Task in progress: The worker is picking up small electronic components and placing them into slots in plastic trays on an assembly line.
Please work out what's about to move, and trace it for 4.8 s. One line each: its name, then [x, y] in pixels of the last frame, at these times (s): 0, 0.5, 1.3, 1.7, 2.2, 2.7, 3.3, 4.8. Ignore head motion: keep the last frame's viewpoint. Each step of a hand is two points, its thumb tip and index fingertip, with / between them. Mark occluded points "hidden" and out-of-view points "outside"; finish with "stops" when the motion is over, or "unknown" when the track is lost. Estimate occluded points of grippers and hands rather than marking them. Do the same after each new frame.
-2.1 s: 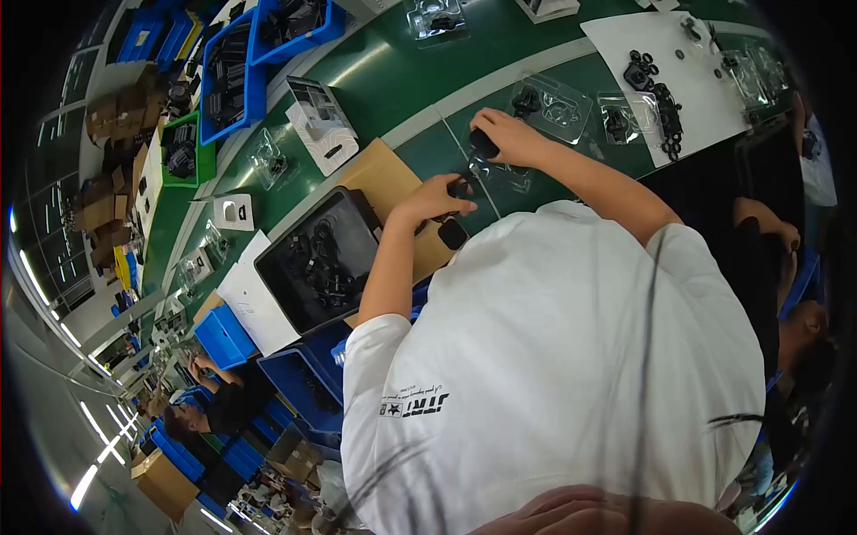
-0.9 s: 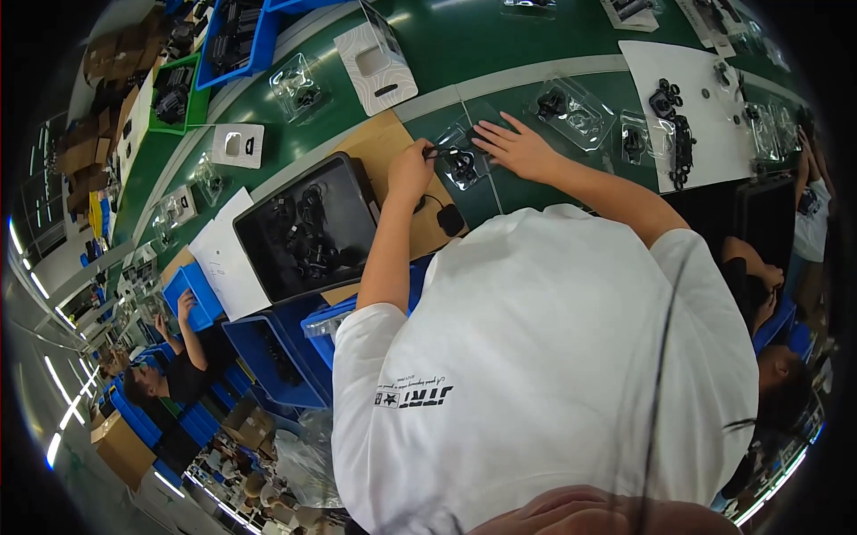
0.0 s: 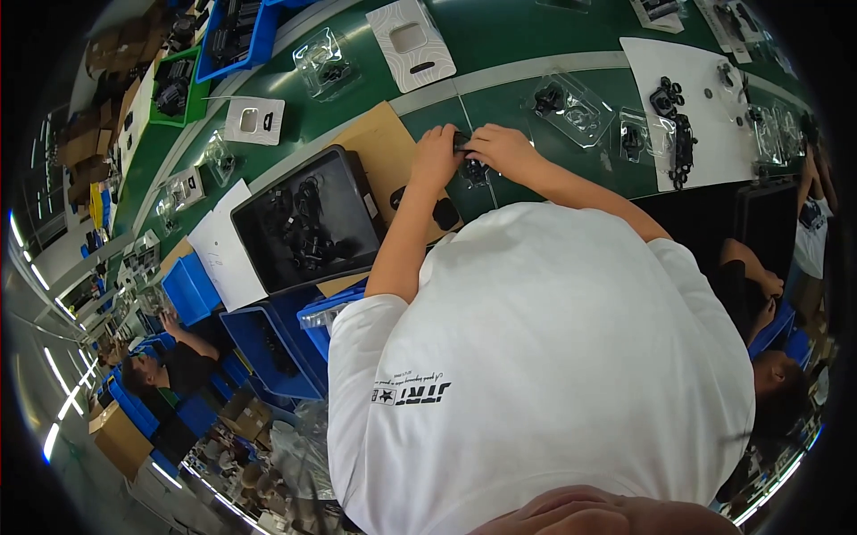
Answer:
clear plastic blister tray: [482, 163] [502, 149] [507, 167] [506, 167] [504, 163] [504, 164] [500, 161] [503, 191]
black mount with ring and pad: [467, 143] [478, 133] [509, 150] [504, 149] [498, 143] [500, 147] [499, 145] [504, 168]
left hand: [458, 150]/[453, 134] [478, 139]/[474, 119] [499, 155]/[501, 128] [502, 157]/[511, 123] [489, 161]/[489, 131] [495, 158]/[493, 141] [486, 153]/[489, 142] [484, 180]/[489, 167]
right hand: [476, 157]/[469, 141] [481, 150]/[479, 140] [510, 158]/[507, 139] [504, 155]/[501, 141] [505, 151]/[502, 142] [508, 148]/[506, 141] [512, 150]/[508, 139] [516, 172]/[510, 163]

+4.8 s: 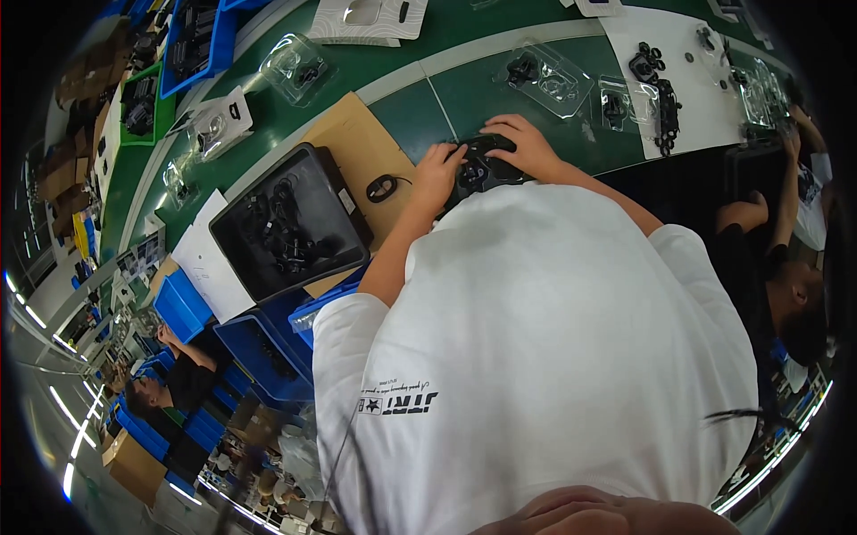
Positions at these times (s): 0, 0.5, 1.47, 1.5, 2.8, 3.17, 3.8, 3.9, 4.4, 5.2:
black mount with ring and pad: [482, 147] [481, 148] [474, 145] [473, 146] [475, 148] [476, 144] [471, 148] stops
right hand: [495, 150]/[488, 141] [496, 146]/[489, 142] [489, 144]/[491, 141] [490, 145]/[492, 143] [485, 153]/[481, 139] [484, 154]/[479, 140] [481, 145]/[479, 138] [483, 149]/[478, 143] [484, 150]/[477, 140] [475, 150]/[473, 142]

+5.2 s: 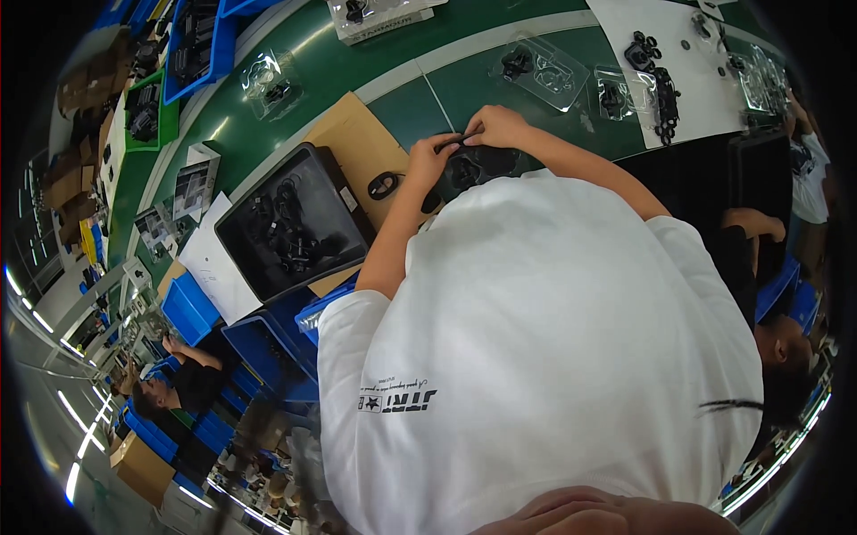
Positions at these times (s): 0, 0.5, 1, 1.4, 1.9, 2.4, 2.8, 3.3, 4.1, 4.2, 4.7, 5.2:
clear plastic blister tray: [478, 166] [478, 166] [472, 167] [474, 172] [475, 171] [477, 162] [465, 158] [456, 64] outside stops
black mount with ring and pad: [462, 143] [463, 143] [461, 145] [461, 145] [465, 145] [468, 142] [460, 139] [468, 42] outside stops
clear plastic blister tray: [270, 86] [270, 86] [270, 86] [270, 86] [270, 86] [270, 86] [270, 86] outside [393, 43] [411, 52] [493, 67] [560, 54]
clear plastic blister tray: [542, 72] [542, 72] [542, 72] [542, 72] [542, 72] [542, 72] [542, 72] [542, 72] [542, 72] [533, 64] outside [597, 7]
left hand: [453, 148]/[455, 141] [449, 149]/[452, 140] [448, 150]/[447, 137] [450, 151]/[446, 138] [453, 159]/[448, 152] [451, 145]/[446, 137] [436, 140]/[436, 126] [373, 34]/[371, 27] [400, 123]/[398, 118] [416, 127]/[414, 122] [469, 112]/[468, 109] [512, 112]/[527, 91]
right hand: [472, 145]/[471, 137] [468, 144]/[468, 136] [485, 152]/[473, 132] [472, 151]/[466, 134] [473, 152]/[467, 138] [481, 155]/[466, 124] [505, 166]/[468, 130] [495, 110]/[481, 59] [469, 19]/outside [517, 60]/[509, 9] [569, 18]/outside [562, 36]/[569, 6]

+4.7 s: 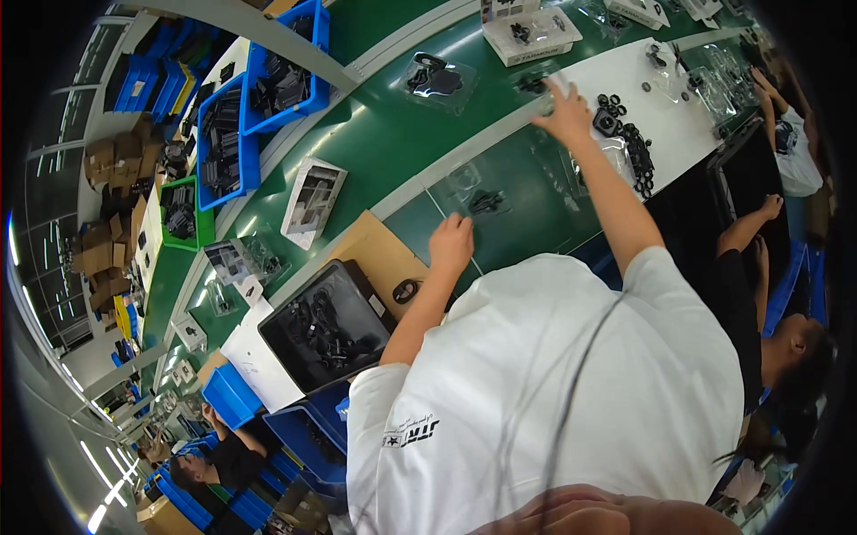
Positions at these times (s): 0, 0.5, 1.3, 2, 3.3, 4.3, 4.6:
clear plastic blister tray: [477, 195] [533, 159] [543, 154] stops
clear plastic blister tray: [538, 83] [563, 89] stops
clear plastic blister tray: [264, 258] [264, 258] [279, 244] [417, 292] [457, 273] [449, 216] [457, 204]
black mount with ring and pad: hidden hidden hidden hidden [320, 326] [387, 272] [404, 260]
left hand: [467, 229]/[466, 228] [501, 223]/[509, 203] [303, 250]/[293, 252] [430, 304]/[429, 296] [306, 331]/[293, 319] [374, 273]/[373, 263] [388, 262]/[386, 252]
right hand: [535, 118]/[546, 81] [531, 142]/[531, 114] [499, 220]/[491, 201] [459, 285]/[440, 275] [426, 220]/[407, 208] [449, 243]/[444, 214] [454, 256]/[443, 238]

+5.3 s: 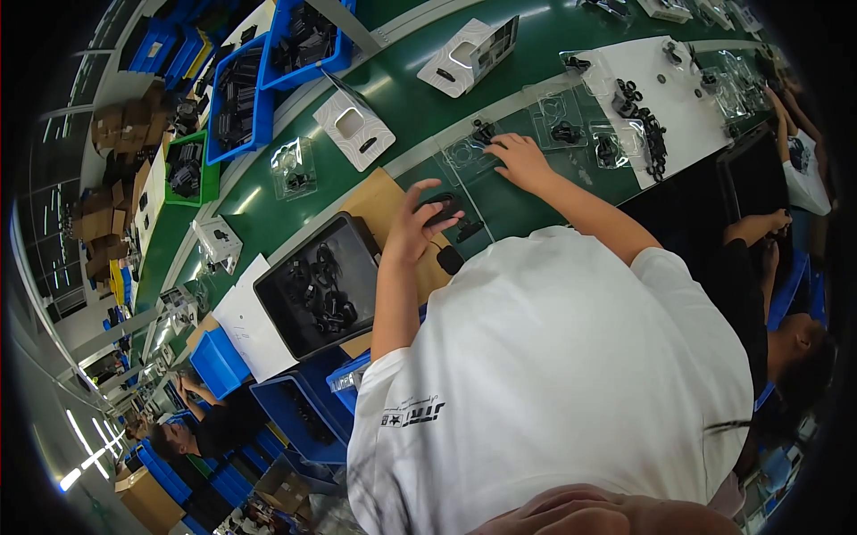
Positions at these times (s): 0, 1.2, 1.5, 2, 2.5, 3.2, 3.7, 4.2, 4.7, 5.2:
clear plastic blister tray: [477, 147] [520, 210] [520, 210] [520, 210] [495, 197] [496, 184] [509, 184] [511, 204] [510, 208] [504, 214]
black mount with ring and pad: [447, 214] [462, 200] [490, 198] [496, 194] [494, 192] [488, 176] [506, 173] [511, 191] [510, 199] [502, 203]
left hand: [436, 208]/[437, 187] [438, 197]/[443, 181] [473, 225]/[473, 213] [490, 211]/[483, 207] [477, 206]/[463, 194] [481, 183]/[474, 163] [492, 180]/[491, 159] [495, 198]/[500, 176] [496, 206]/[498, 184] [485, 215]/[490, 202]
right hand: [504, 165]/[493, 155] [498, 205]/[484, 192] [517, 182]/[508, 175] [511, 177]/[506, 171] [514, 172]/[505, 163] [513, 188]/[494, 178] [524, 223]/[508, 181] [529, 226]/[510, 204] [514, 204]/[508, 184] [509, 205]/[512, 197]

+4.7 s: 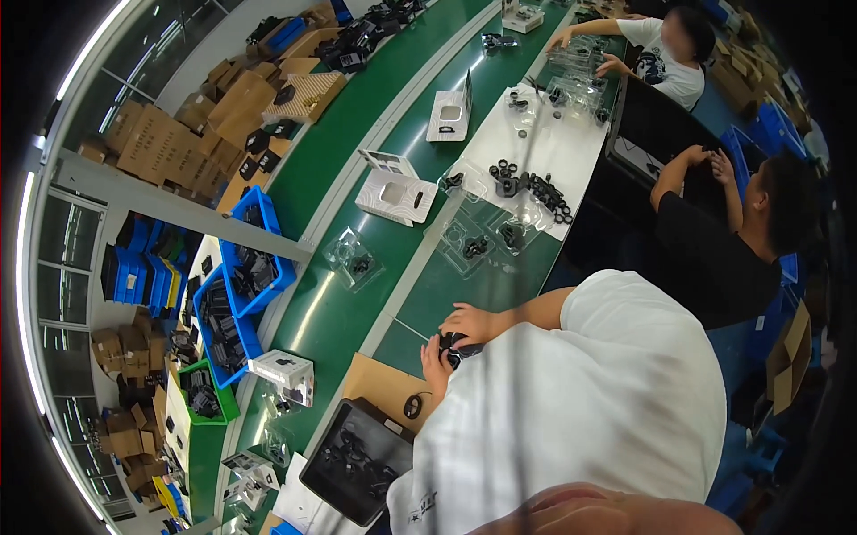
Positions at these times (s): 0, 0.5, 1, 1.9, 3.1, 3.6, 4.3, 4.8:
clear plastic blister tray: [458, 348] [458, 352] [464, 352] [465, 359] [465, 359] [465, 359] [426, 346] [393, 236]
black mount with ring and pad: [453, 342] [449, 348] [449, 345] [450, 350] [436, 372] [443, 352] [419, 348] [388, 235]
clear plastic blister tray: [277, 400] [277, 400] [277, 400] [277, 400] [277, 400] [277, 400] [277, 400] [290, 357]
left hand: [446, 353]/[438, 337] [441, 364]/[439, 353] [439, 355]/[438, 347] [448, 357]/[440, 350] [437, 375]/[435, 371] [441, 355]/[441, 349] [370, 356]/[376, 351] [353, 327]/[326, 323]
right hand: [456, 345]/[444, 333] [455, 347]/[454, 339] [455, 343]/[454, 337] [459, 349]/[458, 346] [445, 367]/[447, 359] [451, 346]/[451, 341] [456, 345]/[423, 334] [402, 254]/[405, 228]

